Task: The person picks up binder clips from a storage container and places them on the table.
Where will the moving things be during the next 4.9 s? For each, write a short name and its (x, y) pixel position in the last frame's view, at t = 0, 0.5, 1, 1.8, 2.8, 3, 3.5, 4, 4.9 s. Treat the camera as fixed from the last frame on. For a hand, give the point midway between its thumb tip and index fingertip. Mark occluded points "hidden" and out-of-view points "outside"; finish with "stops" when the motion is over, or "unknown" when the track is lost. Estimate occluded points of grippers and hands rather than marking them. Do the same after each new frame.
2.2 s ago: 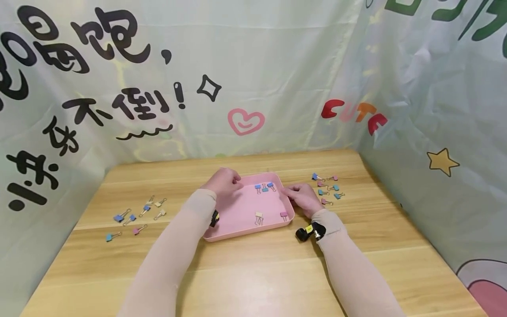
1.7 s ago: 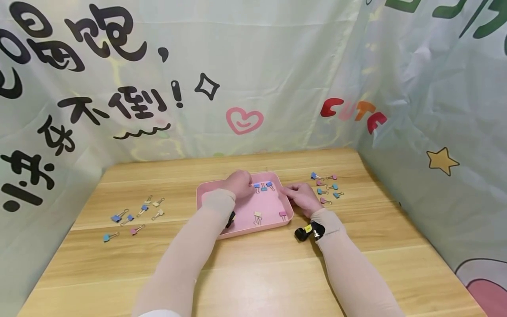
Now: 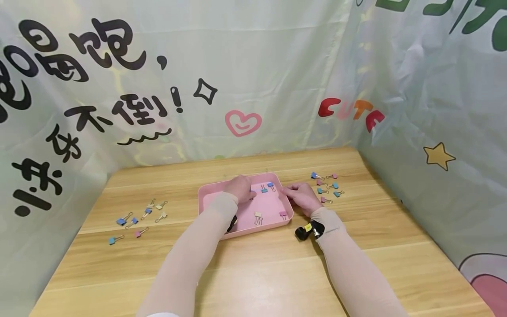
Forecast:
left hand: (256, 195) (242, 189) (192, 182) (139, 206) (167, 184) (191, 177) (232, 179) (255, 190) (277, 188)

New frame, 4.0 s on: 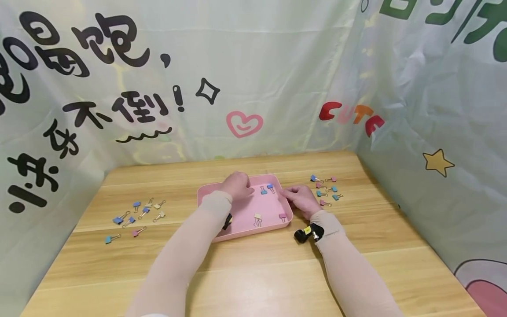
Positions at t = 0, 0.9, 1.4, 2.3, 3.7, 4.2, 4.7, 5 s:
left hand: (255, 191) (277, 190) (259, 187) (172, 196) (148, 220) (175, 194) (227, 184) (251, 186)

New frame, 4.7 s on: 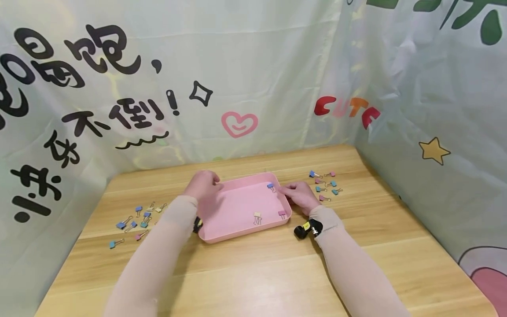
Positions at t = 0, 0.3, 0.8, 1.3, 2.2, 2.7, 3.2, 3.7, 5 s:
blue binder clip: (270, 187) (270, 187) (270, 187) (271, 189) (261, 189) (230, 182) (188, 192) (172, 214) hidden
left hand: (224, 184) (249, 185) (273, 189) (279, 192) (268, 193) (235, 185) (193, 194) (176, 217) (207, 195)

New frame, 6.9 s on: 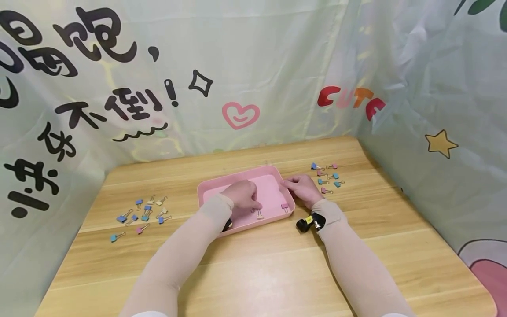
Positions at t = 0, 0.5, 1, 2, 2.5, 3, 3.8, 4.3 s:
yellow binder clip: (256, 210) hidden hidden hidden hidden hidden (151, 234) (151, 234)
left hand: (261, 206) (248, 196) (221, 187) (155, 230) (155, 235) (188, 204) (251, 194) (266, 213)

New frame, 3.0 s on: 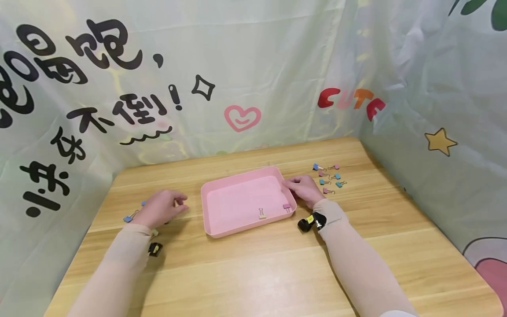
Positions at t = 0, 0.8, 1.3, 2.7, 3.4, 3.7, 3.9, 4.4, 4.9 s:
left hand: (191, 204) (253, 194) (267, 213) (205, 197) (141, 236) (140, 243) (141, 243) (161, 218) (204, 192)

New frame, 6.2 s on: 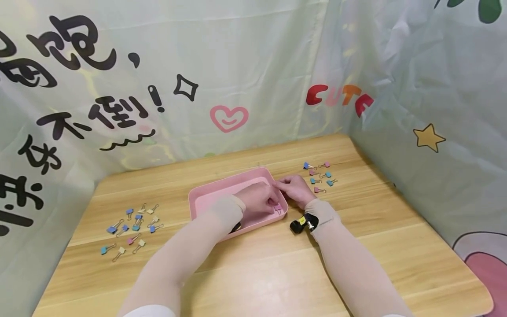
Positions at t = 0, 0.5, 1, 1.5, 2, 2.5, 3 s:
pink binder clip: (278, 208) (277, 208) (278, 208) (269, 206) (234, 188) (178, 191) (168, 210)
left hand: (278, 210) (283, 213) (286, 213) (273, 209) (238, 193) (183, 197) (171, 215)

